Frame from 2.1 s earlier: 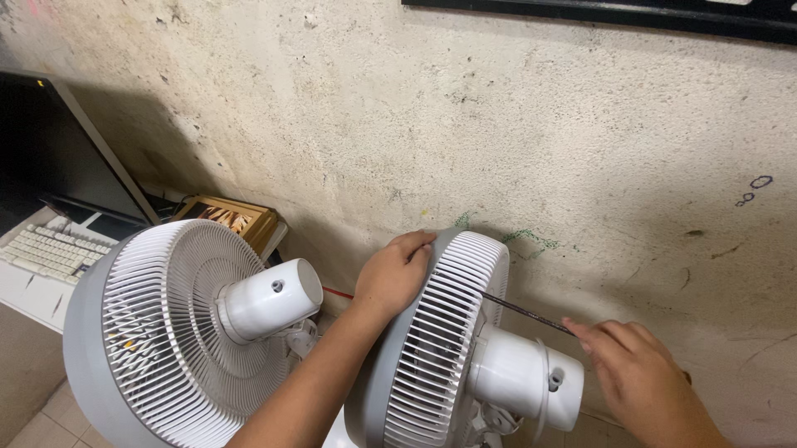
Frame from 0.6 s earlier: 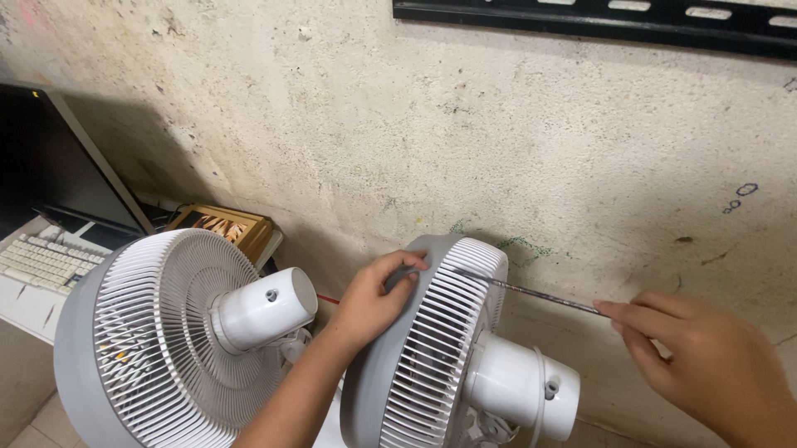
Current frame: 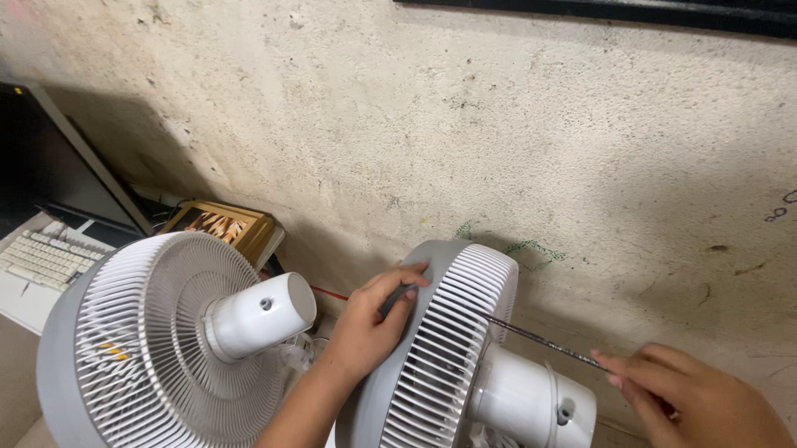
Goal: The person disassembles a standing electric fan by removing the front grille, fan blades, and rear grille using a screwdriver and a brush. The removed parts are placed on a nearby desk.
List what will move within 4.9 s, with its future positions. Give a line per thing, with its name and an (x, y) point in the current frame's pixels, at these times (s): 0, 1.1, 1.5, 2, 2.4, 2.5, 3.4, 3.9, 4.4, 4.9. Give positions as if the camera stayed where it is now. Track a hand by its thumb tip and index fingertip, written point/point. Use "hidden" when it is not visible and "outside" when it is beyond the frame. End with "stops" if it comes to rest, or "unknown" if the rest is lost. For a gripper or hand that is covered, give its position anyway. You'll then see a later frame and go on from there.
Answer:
long screwdriver with red handle: (579, 357) (553, 361) (553, 358) (542, 352) (542, 348) (545, 348) (430, 320) (64, 425) outside outside
gray front fan grille: (380, 367) (384, 365) (372, 343) stops
left hand: (413, 292)/(427, 282) (412, 292)/(427, 279) (423, 284)/(440, 292) (434, 286)/(432, 290) (435, 279)/(431, 282) (439, 278)/(437, 280) (236, 371)/(237, 360) outside outside outside
right hand: (625, 397)/(605, 369) (595, 392)/(580, 367) (591, 394)/(575, 366) (580, 388)/(568, 365) (584, 384)/(566, 360) (590, 388)/(574, 364) (463, 369)/(451, 335) outside outside outside

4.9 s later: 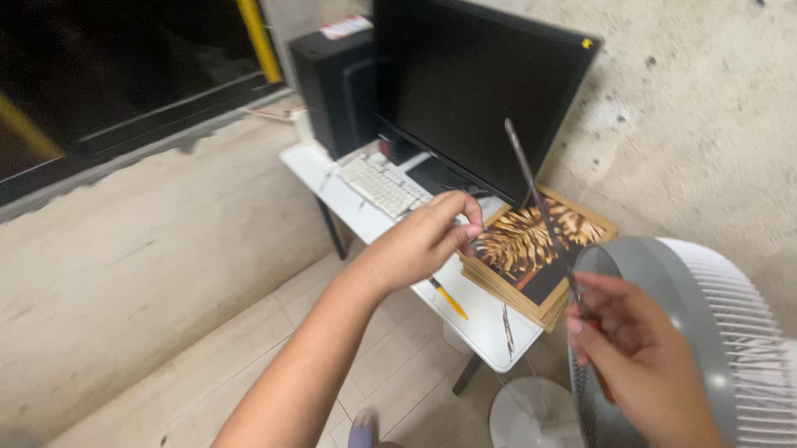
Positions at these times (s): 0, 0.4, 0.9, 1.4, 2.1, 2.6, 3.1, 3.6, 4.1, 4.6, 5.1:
long screwdriver with red handle: (560, 255) (495, 267) (464, 310) (470, 314) (473, 310) (473, 310) (473, 310) hidden hidden hidden hidden
small brush with yellow handle: (446, 296) (446, 296) (446, 296) (446, 296) (433, 294) (446, 323) (598, 414) outside outside outside outside
left hand: (475, 229)/(473, 232) (443, 230)/(441, 229) (435, 255)/(436, 259) (439, 265)/(440, 266) (436, 262)/(445, 264) (428, 252)/(427, 255) (601, 398)/(607, 400) outside outside outside outside
right hand: (578, 328)/(580, 284) (506, 305)/(509, 286) (477, 326)/(479, 320) (478, 327)/(478, 324) (438, 323)/(448, 312) (459, 358)/(459, 343) outside outside outside outside outside

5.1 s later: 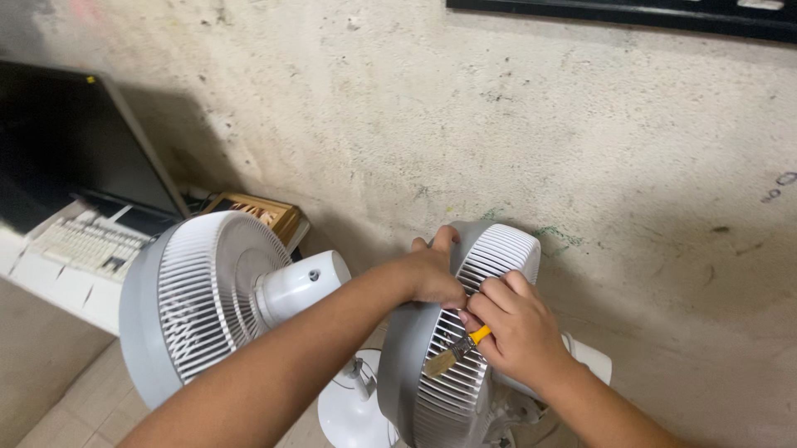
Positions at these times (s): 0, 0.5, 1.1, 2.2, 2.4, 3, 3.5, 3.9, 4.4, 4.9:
small brush with yellow handle: (463, 346) (484, 335) (456, 303) (490, 289) (498, 282) (439, 279) (7, 347) outside outside (85, 161)
gray front fan grille: (408, 339) (403, 337) (403, 339) (388, 311) (365, 296) (150, 329) outside outside outside outside
white standing fan: (479, 342) (479, 342) (481, 339) (487, 347) (485, 353) (478, 377) hidden hidden hidden hidden
left hand: (449, 305)/(451, 232) (438, 295)/(441, 228) (441, 299)/(438, 231) (352, 295)/(336, 242) (329, 322)/(311, 248) outside outside outside outside outside
right hand: (461, 318)/(475, 313) (482, 316)/(489, 295) (485, 286)/(484, 281) (516, 296)/(507, 281) (513, 293)/(509, 276) (392, 275)/(401, 241) outside outside outside (53, 182)/(65, 164)

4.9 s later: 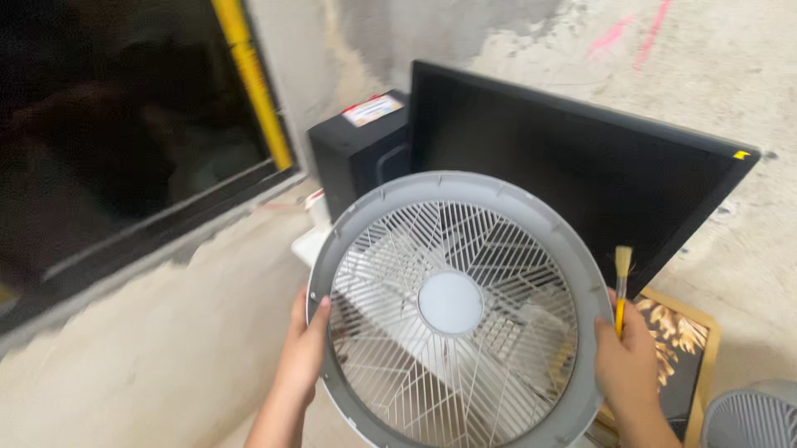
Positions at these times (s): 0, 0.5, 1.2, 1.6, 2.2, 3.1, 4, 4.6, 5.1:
small brush with yellow handle: (620, 295) (566, 354) (548, 399) (560, 398) (550, 387) (571, 402) hidden hidden hidden
gray front fan grille: (451, 304) (438, 320) (440, 347) (462, 338) (461, 324) (468, 315) stops
left hand: (324, 299)/(311, 284) (333, 271)/(339, 270) (364, 292)/(364, 293) (383, 294)/(385, 293) (384, 288)/(388, 285) (440, 312)/(435, 291) outside unknown
right hand: (598, 320)/(603, 295) (548, 366)/(558, 354) (529, 406)/(548, 396) (540, 404)/(558, 395) (540, 387)/(549, 386) (551, 415)/(554, 401) unknown

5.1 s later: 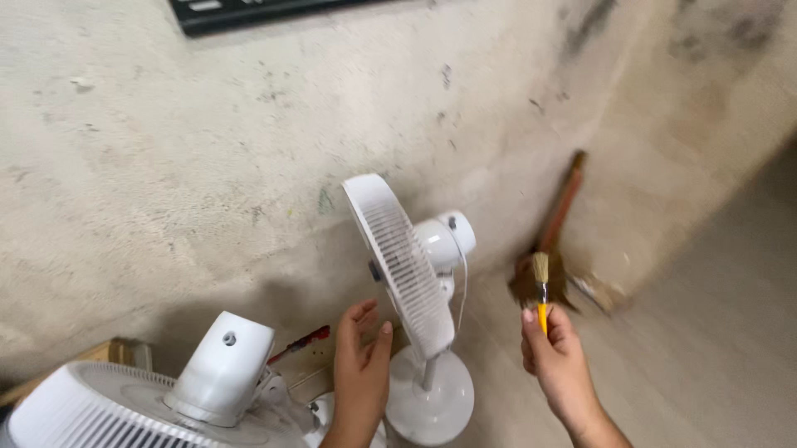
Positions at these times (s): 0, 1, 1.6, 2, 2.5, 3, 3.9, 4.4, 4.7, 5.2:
small brush with yellow handle: (542, 299) (468, 274) (520, 248) (551, 234) (544, 253) (493, 296) (460, 293) (457, 287) (459, 284) (466, 283)
white standing fan: (405, 264) (414, 245) (423, 248) (459, 250) (448, 253) (450, 246) stops
left hand: (386, 327)/(373, 304) (458, 277)/(446, 264) (492, 274)/(480, 262) (523, 275)/(515, 263) (424, 276)/(425, 283) (429, 270)/(430, 280) (431, 268)/(433, 279) (422, 263)/(425, 273) (430, 268)/(426, 276) (431, 274)/(421, 278)
right hand: (527, 313)/(528, 327) (457, 321)/(468, 272) (498, 308)/(495, 263) (547, 274)/(540, 226) (527, 288)/(531, 238) (488, 284)/(503, 288) (482, 290)/(473, 285) (488, 287)/(472, 284) stops

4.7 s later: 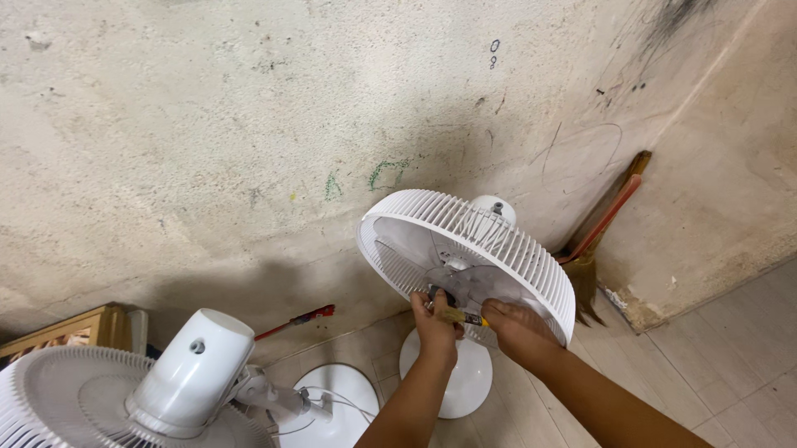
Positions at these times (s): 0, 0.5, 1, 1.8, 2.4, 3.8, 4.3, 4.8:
small brush with yellow handle: (471, 319) (479, 319) (481, 317) (482, 318) hidden (613, 289) (500, 341) (504, 317)
left hand: (440, 292)/(434, 300) (438, 304)/(427, 303) (448, 301)/(434, 295) (434, 296)/(442, 303) (347, 257)/(336, 254) (371, 212)/(373, 215) (424, 287)/(421, 291) (446, 280)/(441, 290)
right hand: (505, 324)/(487, 318) (505, 323)/(487, 316) (511, 322)/(492, 315) (508, 323)/(493, 313) (560, 347)/(583, 345) (584, 294)/(604, 276) (509, 345)/(519, 340) (524, 326)/(524, 320)

